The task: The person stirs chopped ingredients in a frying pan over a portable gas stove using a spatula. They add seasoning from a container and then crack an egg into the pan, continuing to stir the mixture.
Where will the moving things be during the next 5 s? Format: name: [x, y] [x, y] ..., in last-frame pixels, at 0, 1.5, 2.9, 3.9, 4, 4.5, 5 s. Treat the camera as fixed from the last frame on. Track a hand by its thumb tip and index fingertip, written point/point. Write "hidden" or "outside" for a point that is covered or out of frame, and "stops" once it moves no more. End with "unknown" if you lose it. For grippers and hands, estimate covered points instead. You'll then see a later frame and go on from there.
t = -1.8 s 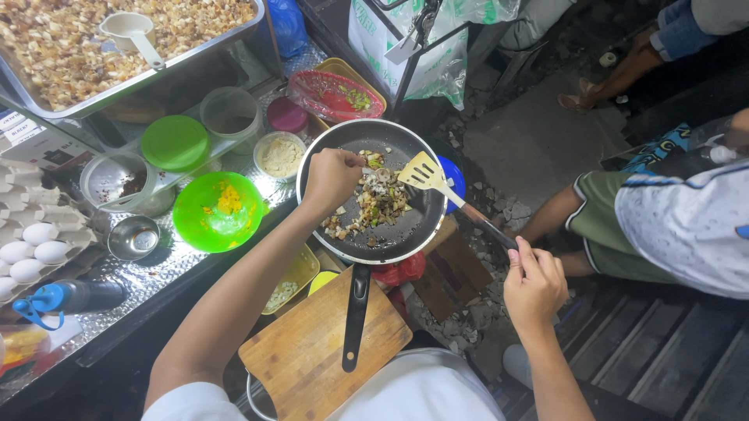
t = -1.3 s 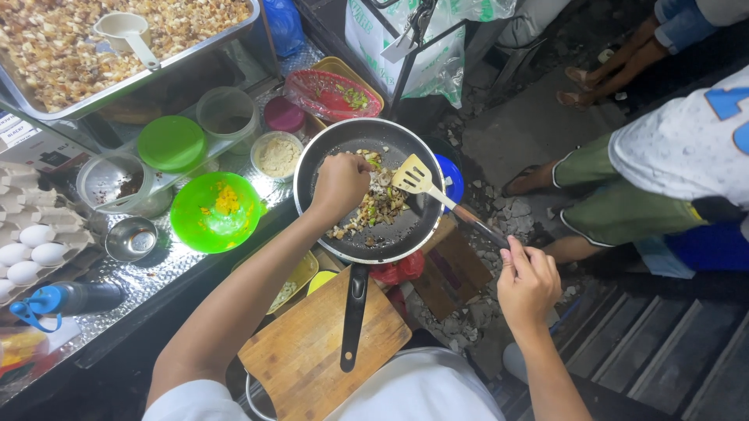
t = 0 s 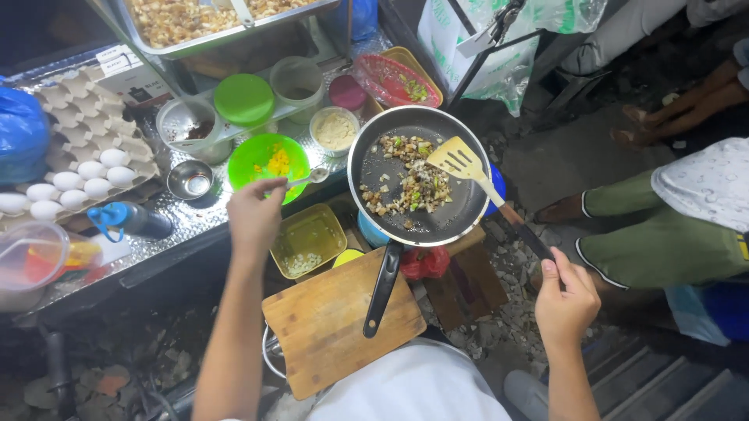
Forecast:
black frying pan: [419, 175] [419, 175] [437, 183] [422, 180] stops
cream slotted spatula with dark handle: [496, 198] [487, 193] [483, 149] [432, 149] [426, 153] [444, 151] [517, 169]
small clear plastic spoon: [305, 179] [319, 134] stops
left hand: [286, 187]/[290, 177] [310, 160]/[304, 148] [404, 301]/[385, 284] [392, 300]/[374, 286] [389, 300]/[373, 286] stops
right hand: [548, 260]/[551, 249] [552, 228]/[554, 220] [545, 113]/[535, 104] [506, 149]/[511, 146] [492, 162]/[501, 161] [497, 180]/[511, 183] [615, 167]/[613, 168]

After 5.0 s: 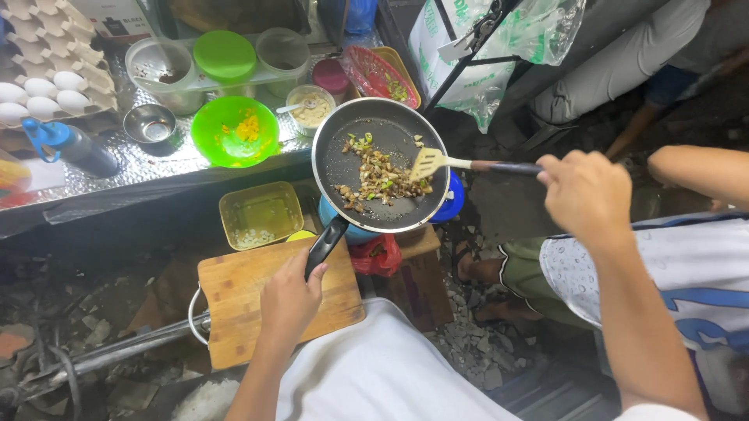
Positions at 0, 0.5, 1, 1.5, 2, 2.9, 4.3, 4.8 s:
cream slotted spatula with dark handle: [468, 165] [444, 161] [429, 147] [416, 142] [423, 143] [478, 155] [466, 216] [419, 174]
left hand: [322, 266]/[312, 258] [328, 264]/[314, 251] [331, 265]/[317, 252] [328, 266]/[315, 253] [325, 267]/[317, 254] [315, 267]/[297, 250] [314, 269]/[300, 254] [313, 270]/[302, 256]
right hand: [550, 174]/[548, 176] [515, 154]/[508, 145] [496, 140]/[493, 134] [483, 142]/[482, 137] [478, 174]/[484, 178] [554, 129]/[535, 132] [542, 234]/[541, 236] [476, 205]/[478, 196]

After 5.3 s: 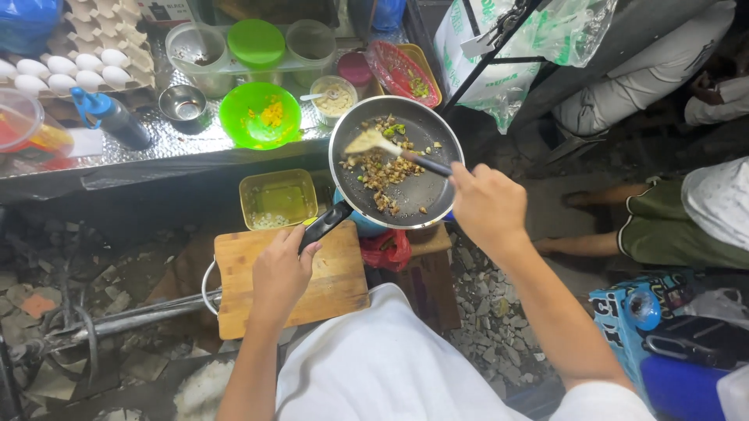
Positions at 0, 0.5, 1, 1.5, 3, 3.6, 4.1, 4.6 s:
cream slotted spatula with dark handle: [399, 151] [424, 134] [454, 153] [508, 146] [422, 125] [457, 176] [451, 196] [474, 202]
right hand: [458, 179]/[459, 174] [471, 166]/[475, 165] [493, 188]/[501, 191] [591, 126]/[577, 136] [483, 143]/[486, 143] [502, 215]/[507, 217] [505, 234]/[504, 227] [539, 240]/[534, 232]

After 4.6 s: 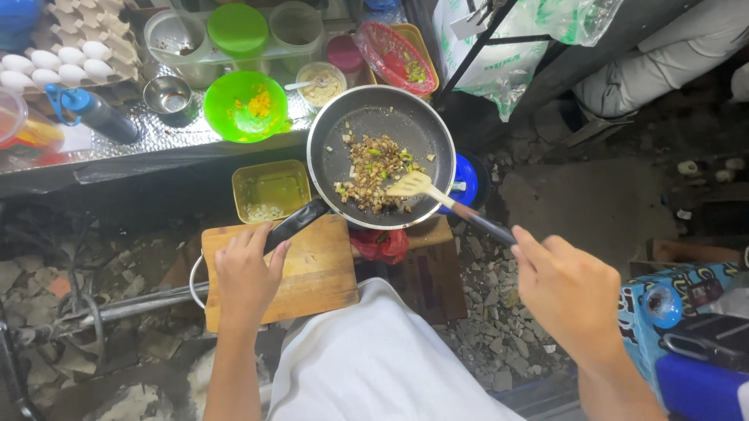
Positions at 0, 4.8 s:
cream slotted spatula with dark handle: [449, 202] [423, 190]
right hand: [516, 246]/[513, 237] [486, 233]/[483, 227]

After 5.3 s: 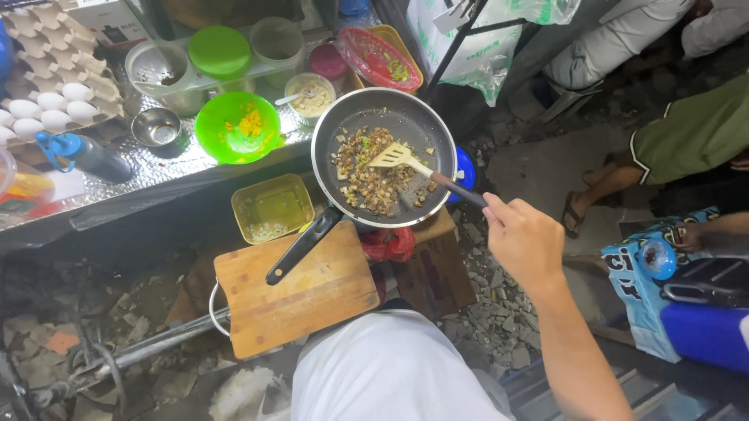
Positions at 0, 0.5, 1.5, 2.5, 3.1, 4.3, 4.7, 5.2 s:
cream slotted spatula with dark handle: [429, 173] [431, 162] [436, 192] [446, 192] [450, 169] [463, 119] [430, 133] [427, 139]
white egg: [77, 91] [77, 91] hidden [43, 56] [20, 137] [272, 300] [332, 299] [397, 281]
right hand: [488, 209]/[484, 202] [493, 214]/[489, 196] [491, 248]/[495, 239] [487, 263]/[492, 250] [495, 226]/[500, 214] [532, 145]/[530, 131] [490, 159]/[486, 147] [493, 160]/[490, 144]

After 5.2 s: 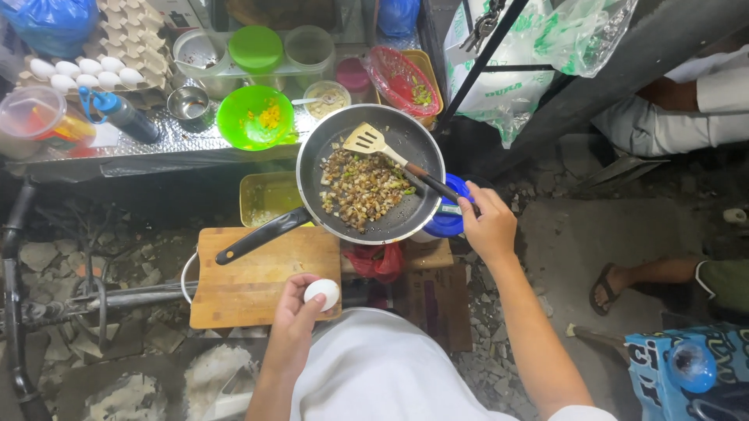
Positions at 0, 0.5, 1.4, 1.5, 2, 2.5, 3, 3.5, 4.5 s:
white egg: [322, 294] [380, 308] [437, 242] [440, 235] [427, 222] [385, 162] [362, 146] [358, 148] [363, 158]
left hand: [321, 296]/[318, 283] [399, 315]/[368, 306] [264, 248]/[254, 231] [263, 246]/[254, 230] [264, 245]/[254, 230] [328, 177]/[335, 150] [357, 154]/[358, 137] [358, 150]/[354, 138] [363, 165]/[356, 153]
right hand: [464, 200]/[467, 183] [384, 320]/[387, 295] [431, 250]/[450, 234] [435, 242]/[454, 227] [418, 229]/[434, 216] [393, 159]/[386, 154] [354, 160]/[362, 138] [358, 158]/[357, 137] [356, 158]/[365, 148]

